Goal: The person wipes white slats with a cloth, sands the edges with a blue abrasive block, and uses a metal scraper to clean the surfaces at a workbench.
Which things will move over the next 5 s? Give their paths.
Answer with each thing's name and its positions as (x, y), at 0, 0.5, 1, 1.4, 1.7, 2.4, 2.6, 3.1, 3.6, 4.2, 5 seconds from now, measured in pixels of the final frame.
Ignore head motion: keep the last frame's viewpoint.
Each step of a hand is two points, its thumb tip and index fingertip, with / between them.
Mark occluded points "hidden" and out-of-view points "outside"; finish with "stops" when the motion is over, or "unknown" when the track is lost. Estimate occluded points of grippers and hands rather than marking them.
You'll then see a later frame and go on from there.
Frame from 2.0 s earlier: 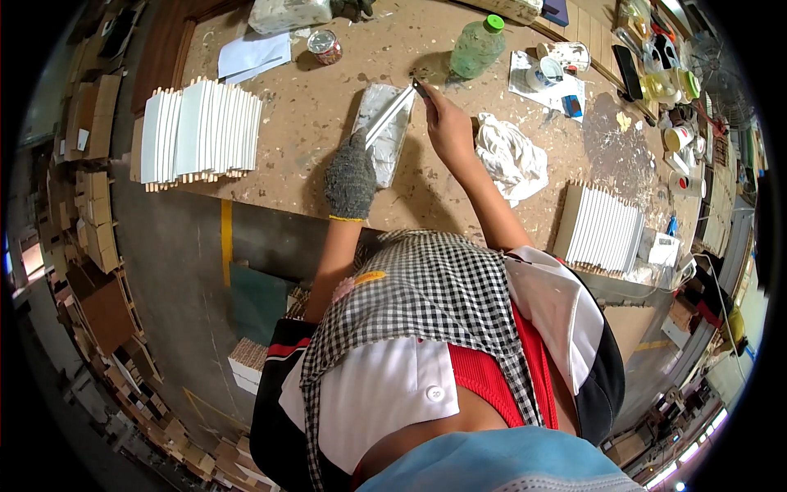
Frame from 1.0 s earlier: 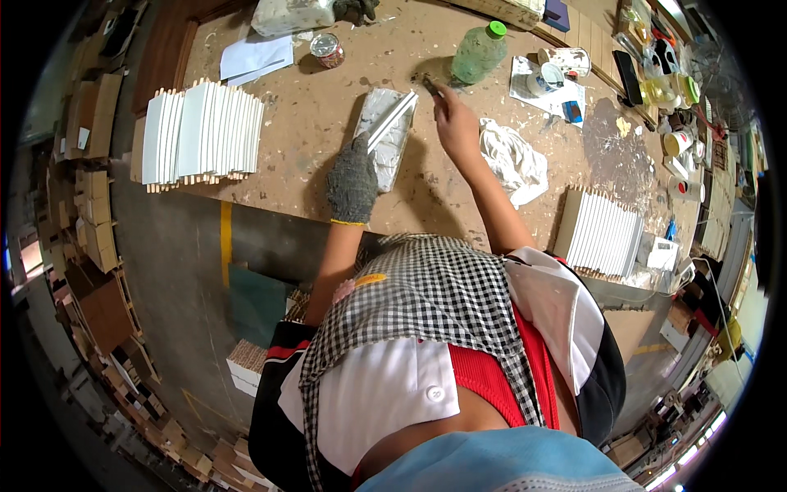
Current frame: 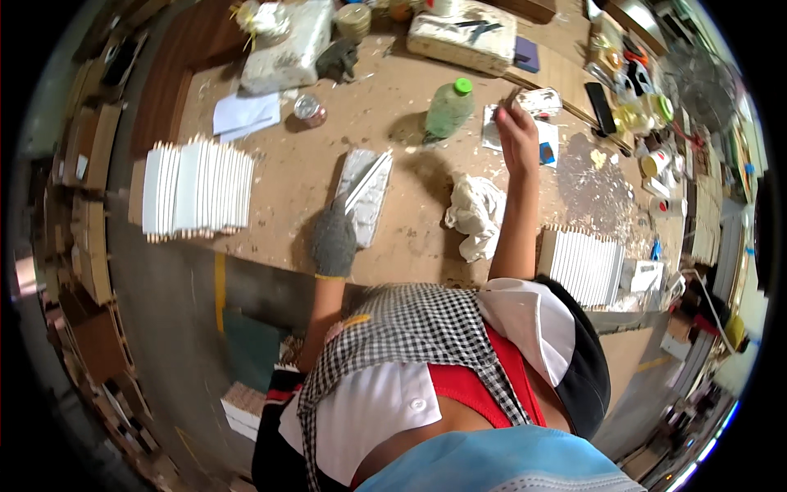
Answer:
pair of white slats: (368, 182) (362, 180) (362, 183) (366, 177) (363, 181) (363, 180) (366, 178) (367, 177) (378, 163) (370, 172) (372, 177)
metal scraper: (510, 98) (412, 132) stops
white cloth: (476, 215) (476, 215) (404, 227) (409, 177) (463, 139) (501, 139) (517, 184) (468, 135) (351, 222) (345, 219) (409, 180)
green plastic bottle: (449, 109) (449, 109) (449, 109) (449, 109) (449, 109) (477, 96) (525, 110) (465, 113) (468, 102) stops
right hand: (498, 113)/(499, 100) (424, 153)/(432, 141) (389, 206)/(386, 186) (414, 126)/(414, 121) (481, 79)/(479, 62) (543, 112)/(535, 103) (519, 146)/(516, 138) (471, 87)/(484, 69) (345, 227)/(336, 202) (349, 207)/(338, 188) (416, 131)/(414, 120)

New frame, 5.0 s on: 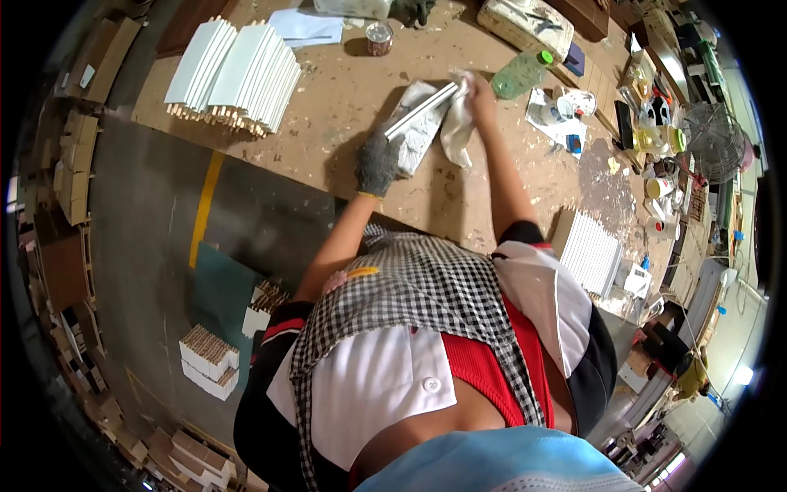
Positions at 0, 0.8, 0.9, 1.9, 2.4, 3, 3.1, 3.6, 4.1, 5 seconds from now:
pair of white slats: (421, 111) (405, 122) (405, 122) (405, 120) (399, 130) (401, 119) (404, 118) (409, 111) (406, 121) (407, 123)
white cloth: (459, 121) (448, 120) (433, 132) (498, 140) (418, 148) (473, 191) stops
blue abrasive block: (573, 143) (573, 143) (573, 143) (573, 143) (573, 143) (572, 141) (570, 143) (534, 124) (384, 99) (381, 103)
left hand: (400, 135)/(392, 121) (363, 134)/(381, 133) (369, 126)/(391, 126) (379, 161)/(390, 141) (399, 163)/(357, 125) (394, 155)/(367, 131) (392, 153)/(368, 123) (390, 137)/(370, 114) (396, 132)/(388, 121) (397, 132)/(387, 114)
right hand: (467, 82)/(467, 73) (460, 97)/(458, 100) (409, 150)/(400, 127) (529, 107)/(516, 112) (401, 132)/(396, 116) (562, 148)/(567, 143) (569, 147)/(577, 141) (542, 130)/(531, 124) (398, 101)/(380, 93) (401, 104)/(375, 99)

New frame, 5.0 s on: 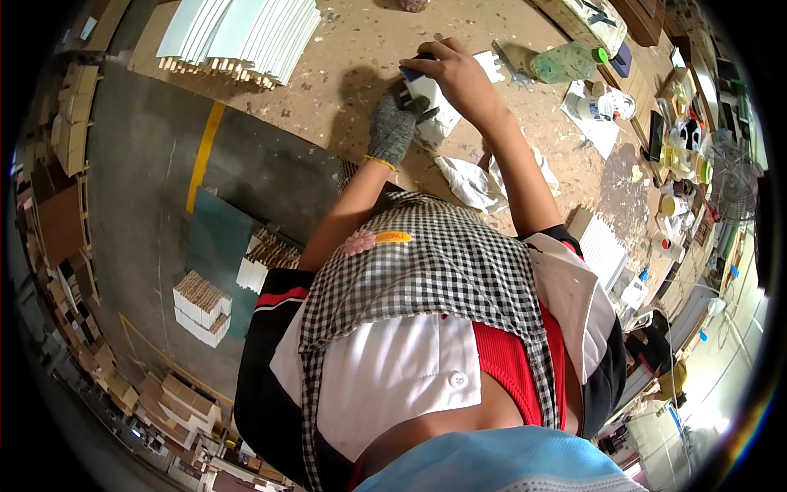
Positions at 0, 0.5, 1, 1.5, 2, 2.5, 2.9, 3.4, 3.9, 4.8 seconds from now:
pair of white slats: (438, 91) (438, 91) (441, 87) (444, 81) (454, 77) (448, 78) (438, 80) (433, 76) (444, 75) (459, 148)
white cloth: (480, 181) (480, 181) (480, 181) (480, 181) (480, 181) (480, 181) (480, 181) (504, 109) (446, 128) (506, 148)
blue abrasive block: (416, 69) (419, 68) (424, 68) (450, 69) (435, 77) (528, 86) (594, 138) stops
left hand: (426, 99)/(416, 77) (426, 100)/(418, 78) (427, 96)/(419, 77) (420, 102)/(413, 83) (420, 101)/(415, 86) (415, 102)/(412, 90) (381, 76)/(399, 81) (365, 72)/(398, 71) (388, 71)/(417, 75) (429, 179)/(425, 124)
right hand: (437, 71)/(407, 61) (440, 72)/(412, 59) (440, 76)/(419, 59) (448, 87)/(449, 58) (438, 94)/(429, 64) (519, 94)/(526, 78) (586, 134)/(603, 142) (509, 106)/(511, 99) (461, 109)/(457, 96) (509, 118)/(505, 115)

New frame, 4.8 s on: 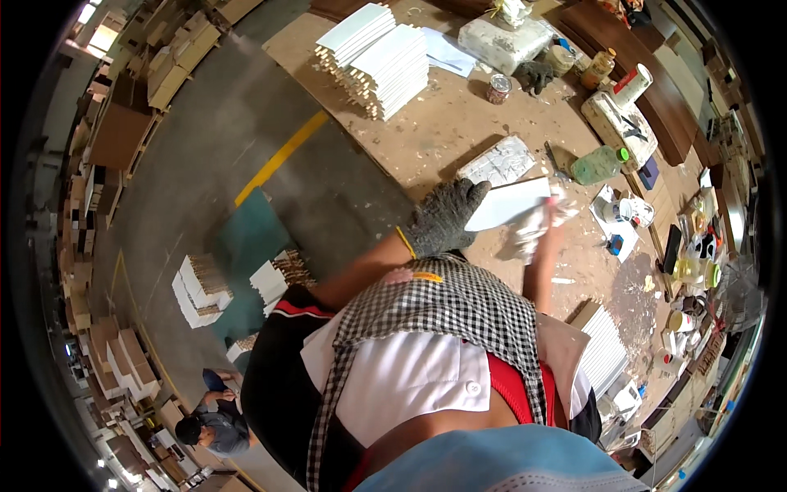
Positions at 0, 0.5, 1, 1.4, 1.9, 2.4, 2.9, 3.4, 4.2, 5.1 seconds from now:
pair of white slats: (504, 204) (383, 40) (416, 57) hidden hidden hidden hidden hidden hidden hidden
white cloth: (539, 224) (559, 244) (532, 276) (539, 340) (545, 330) (548, 340) (595, 290) (627, 143) (616, 189) (525, 150)
green plastic bottle: (598, 165) (598, 165) (598, 165) (598, 165) (598, 165) (598, 165) (598, 165) (597, 155) (613, 159) (602, 148)
pair of white slats: hidden hidden hidden (582, 321) (577, 307) (570, 250) (556, 204) (534, 165) (512, 162) (503, 164)
pair of white slats: hidden hidden hidden (585, 328) (581, 318) (574, 263) (555, 209) (548, 204) stops
left hand: (473, 229)/(484, 180) (383, 66)/(356, 40) (454, 85)/(442, 52) (536, 271)/(551, 264) (570, 323)/(560, 305) (567, 254)/(560, 250) (530, 227)/(543, 190) (508, 191)/(512, 154) (491, 192)/(481, 156) (491, 195)/(482, 166)
right hand: (547, 202)/(544, 202) (567, 238)/(569, 238) (519, 277)/(540, 268) (541, 333)/(569, 348) (533, 332)/(555, 325) (545, 342)/(561, 340) (596, 281)/(608, 282) (605, 148)/(621, 134) (634, 173)/(627, 170) (516, 160)/(512, 149)

